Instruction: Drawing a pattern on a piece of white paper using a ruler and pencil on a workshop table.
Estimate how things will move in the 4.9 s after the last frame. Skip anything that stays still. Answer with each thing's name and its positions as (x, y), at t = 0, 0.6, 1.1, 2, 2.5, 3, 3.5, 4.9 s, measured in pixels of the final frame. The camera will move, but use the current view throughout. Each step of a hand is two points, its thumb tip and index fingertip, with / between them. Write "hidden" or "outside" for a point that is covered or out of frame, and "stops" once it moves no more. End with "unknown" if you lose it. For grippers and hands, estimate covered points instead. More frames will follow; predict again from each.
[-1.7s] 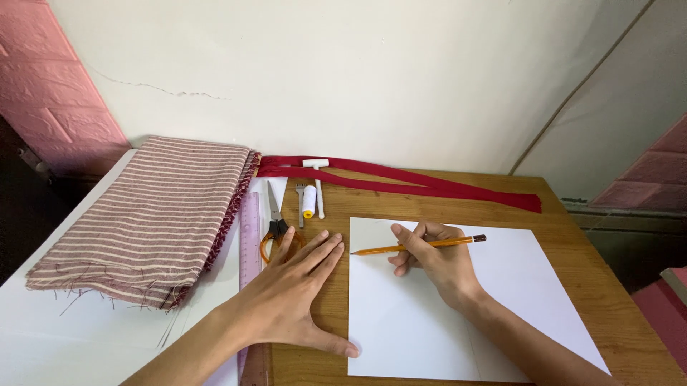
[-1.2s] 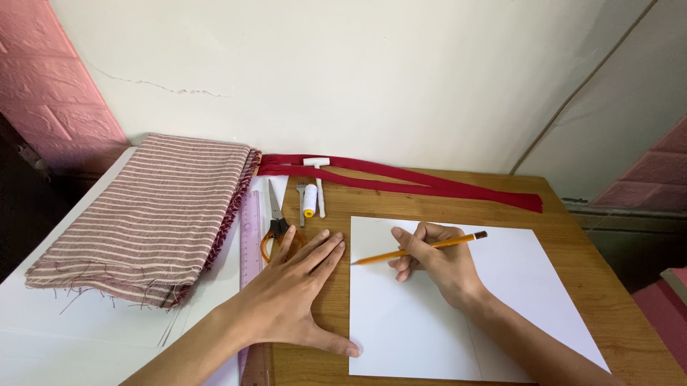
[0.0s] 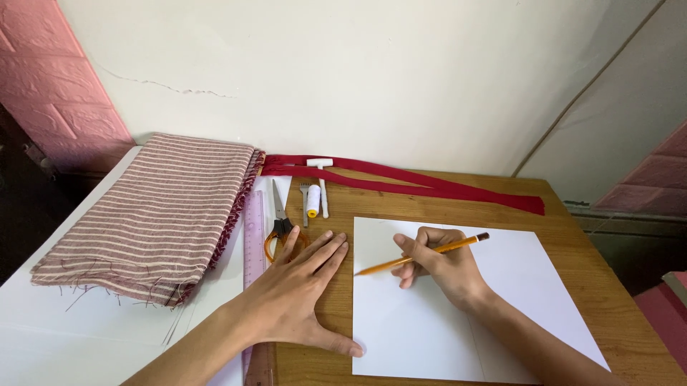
orange pencil: (422, 255) (422, 260) (464, 230) (530, 256) (530, 256) (531, 261) (547, 273) (541, 289)
left hand: (357, 357)/(346, 242) (359, 358)/(346, 241) (359, 358)/(347, 242) (354, 360)/(363, 246) stops
right hand: (397, 237)/(419, 263) (396, 242)/(422, 265) (449, 209)/(456, 233) (491, 232)/(512, 265) (494, 233)/(516, 265) (493, 238)/(518, 271) (511, 244)/(523, 277) (500, 261)/(525, 298)

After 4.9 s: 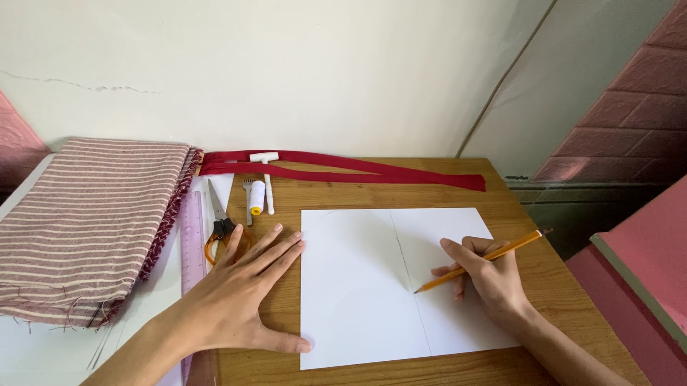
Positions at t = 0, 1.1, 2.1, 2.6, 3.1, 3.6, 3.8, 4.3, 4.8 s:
orange pencil: (479, 262) (344, 185) (346, 190) (346, 190) (346, 190) (358, 149) (424, 126) (527, 152) (514, 183)
white paper sheet: (410, 274) (410, 274) (410, 274) (410, 274) (383, 281) (375, 282) (378, 281) (375, 277) (353, 168)
orange-handled scissors: (222, 224) (222, 224) (461, 190) (420, 190) (395, 184) (387, 188) stops
left hand: (309, 353)/(302, 240) (178, 250)/(170, 248) (269, 284)/(270, 272) (317, 313)/(316, 274) (298, 366)/(288, 319) (292, 296)/(290, 224) (300, 284)/(300, 209) (306, 250)/(302, 208) (251, 129)/(247, 108)
right hand: (442, 240)/(465, 272) (360, 195)/(360, 182) (452, 233)/(458, 240) (445, 212)/(448, 215) (419, 186)/(406, 176) (385, 179)/(382, 166) (438, 173)/(429, 148) (493, 182)/(490, 180) (502, 169)/(473, 179)

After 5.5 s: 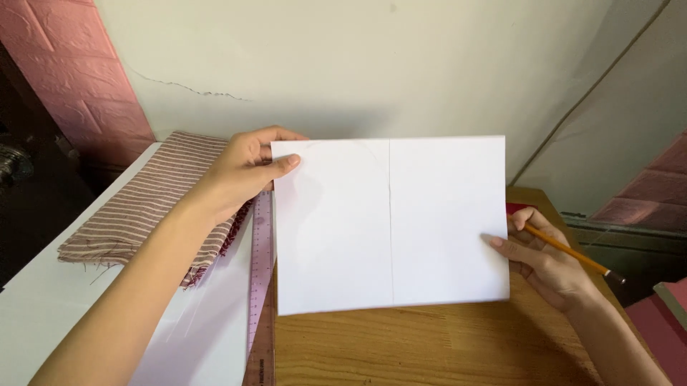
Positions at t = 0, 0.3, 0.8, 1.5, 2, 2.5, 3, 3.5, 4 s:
orange pencil: (560, 248) (580, 240) (474, 254) (430, 284) (418, 308) (419, 300) (419, 300) (427, 292) (438, 285)
white paper sheet: (391, 223) (384, 258) (433, 318) (461, 306) stops
left hand: (301, 162)/(309, 146) (300, 192)/(311, 181) (336, 276)/(327, 245) (359, 367)/(368, 298) outside/(374, 302) outside/(371, 302) stops
right hand: (497, 239)/(522, 231) (549, 205)/(532, 215) (461, 222)/(454, 244) (399, 269)/(413, 282) (390, 286)/(408, 315) (393, 279)/(409, 306) (392, 279)/(410, 307) (403, 270)/(424, 299) (416, 264)/(434, 293)

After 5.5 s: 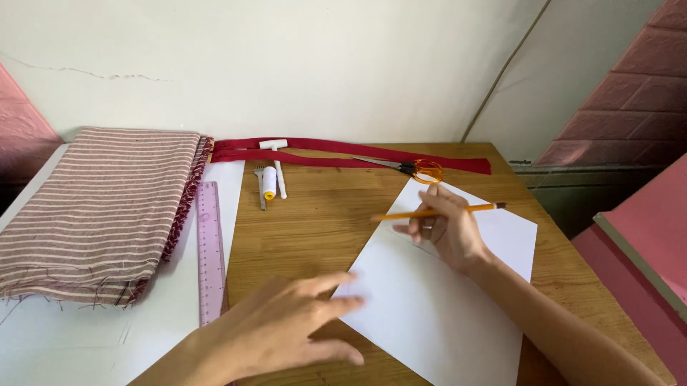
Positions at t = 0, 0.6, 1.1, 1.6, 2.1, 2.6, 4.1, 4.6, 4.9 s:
orange pencil: (440, 211) (437, 275) (441, 269) (430, 247) (417, 247) (409, 244) (431, 202) stops
white paper sheet: (445, 270) (445, 267) (445, 267) (434, 272) (422, 264) (420, 264) (419, 281) stops
left hand: (358, 370)/(361, 309) (354, 372)/(353, 297) (351, 372)/(352, 298) (340, 333)/(335, 257) (329, 297)/(314, 239) (333, 291)/(310, 242) (318, 288)/(314, 240) stops
right hand: (425, 192)/(433, 211) (397, 250)/(420, 277) (403, 245)/(426, 271) (391, 222)/(414, 246) (378, 230)/(389, 235) (384, 238)/(376, 230) (396, 196)/(419, 210) (390, 195)/(413, 212) (390, 193)/(415, 211)

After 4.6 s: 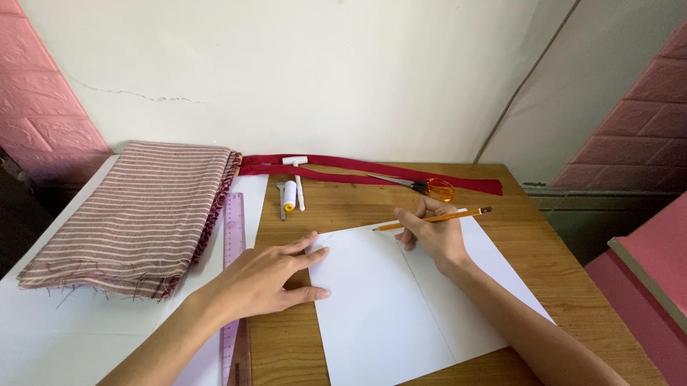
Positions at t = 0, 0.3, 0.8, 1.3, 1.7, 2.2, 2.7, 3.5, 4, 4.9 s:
orange pencil: (433, 220) (433, 220) (486, 222) (470, 222) (525, 198) (453, 223) (452, 227) (477, 233) (491, 227) (457, 233)
white paper sheet: (424, 294) (424, 294) (398, 278) stops
left hand: (326, 294)/(326, 249) (325, 295)/(326, 249) (313, 264)/(297, 230) (318, 314)/(309, 237) (304, 314)/(302, 234) (307, 313)/(303, 232) (303, 311)/(301, 235) (303, 310)/(301, 234) (303, 311)/(301, 234) (311, 315)/(297, 242)
right hand: (398, 210)/(420, 227) (398, 209)/(422, 227) (474, 193)/(461, 215) (478, 194)/(459, 219) (541, 180)/(534, 205) (450, 201)/(479, 229) (451, 211)/(449, 221) (458, 211)/(467, 229) (454, 212)/(467, 217) (429, 216)/(441, 239)

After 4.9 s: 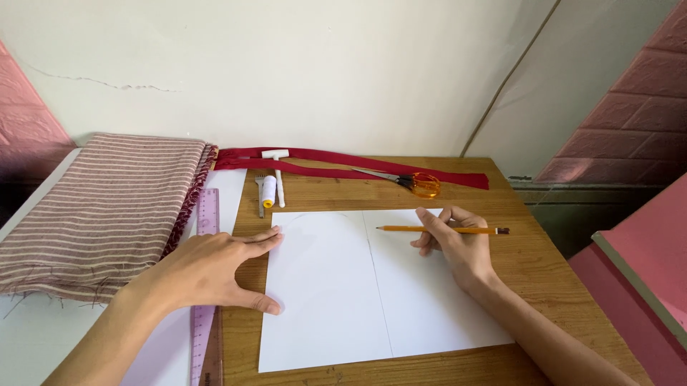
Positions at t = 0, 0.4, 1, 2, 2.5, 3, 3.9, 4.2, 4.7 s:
orange pencil: (443, 229) (445, 227) (457, 223) (442, 230) (447, 228) (459, 227) (465, 227) (462, 227) (469, 226)
right hand: (415, 212)/(427, 235) (420, 207)/(430, 230) (433, 202)/(444, 226) (416, 207)/(429, 234) (422, 205)/(433, 232) (438, 204)/(443, 231) (445, 202)/(452, 228) (444, 203)/(453, 228) (451, 201)/(461, 229)

